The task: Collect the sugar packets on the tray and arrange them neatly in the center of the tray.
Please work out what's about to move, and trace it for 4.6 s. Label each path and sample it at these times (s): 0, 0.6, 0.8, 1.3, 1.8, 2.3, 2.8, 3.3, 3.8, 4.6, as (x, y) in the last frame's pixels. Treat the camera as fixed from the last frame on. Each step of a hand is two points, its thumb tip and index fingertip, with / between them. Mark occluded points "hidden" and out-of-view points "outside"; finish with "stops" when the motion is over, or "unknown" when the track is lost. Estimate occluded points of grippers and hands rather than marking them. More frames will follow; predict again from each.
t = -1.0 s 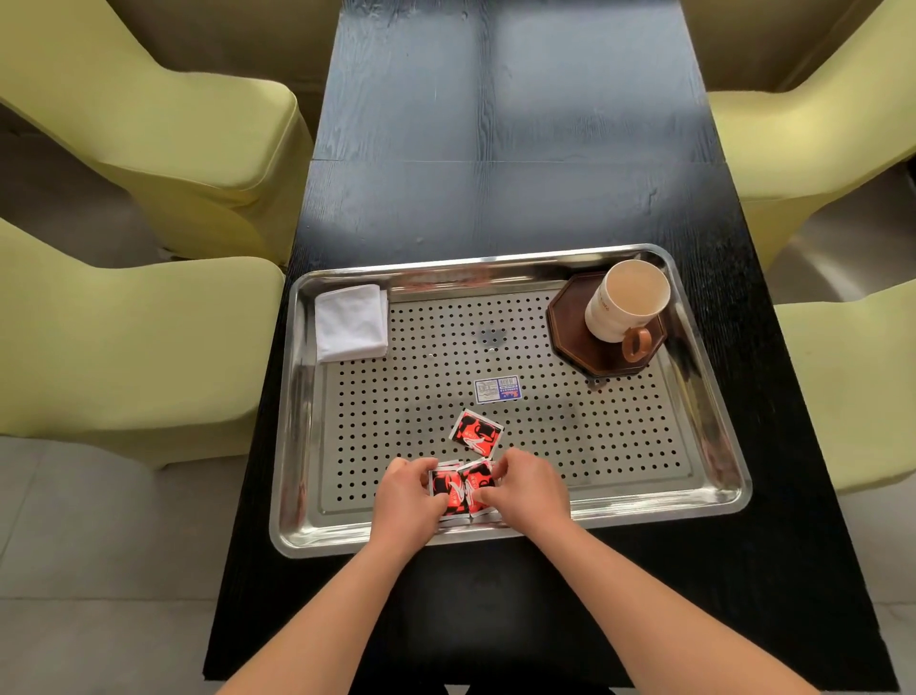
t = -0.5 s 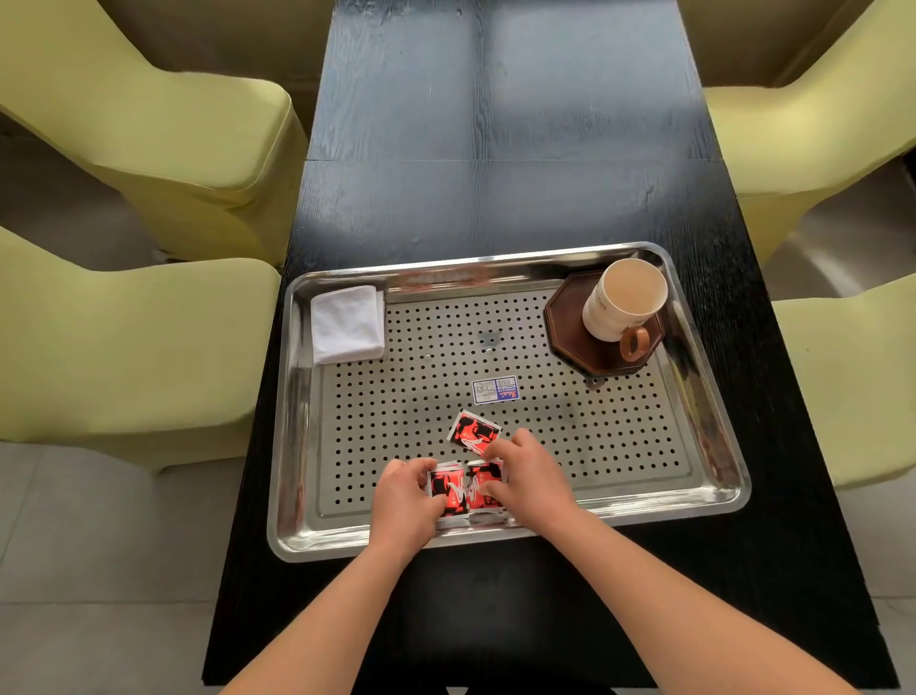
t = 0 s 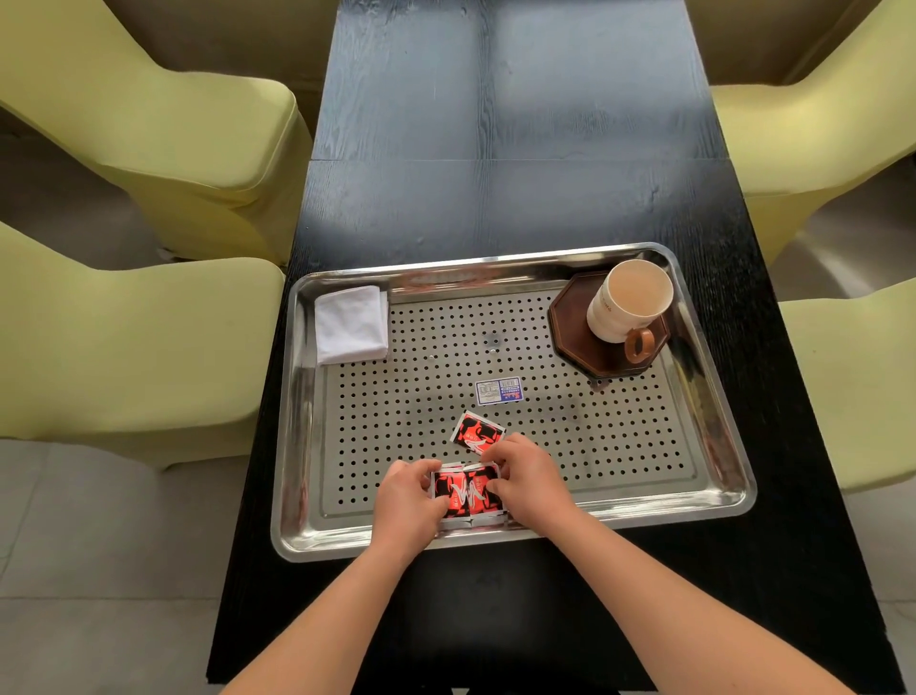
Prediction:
red and black sugar packet: (478, 433) (478, 433) (469, 429) (488, 429) (526, 476) (515, 485) hidden hidden hidden (520, 485)
left hand: (445, 494)/(439, 457) (434, 491)/(434, 453) (436, 495)/(439, 453) (438, 494)/(441, 457) (436, 493)/(441, 457) (432, 491)/(436, 453) (436, 494)/(437, 457) (438, 497)/(439, 454) (456, 506)/(462, 474) (448, 484)/(449, 448)
right hand: (490, 482)/(480, 459) (488, 433)/(492, 418) (463, 427)/(477, 405) (477, 429)/(477, 394) (519, 469)/(525, 445) (515, 476)/(508, 451) (475, 507)/(474, 444) (479, 493)/(470, 459) (487, 490)/(480, 445) (514, 484)/(508, 448)

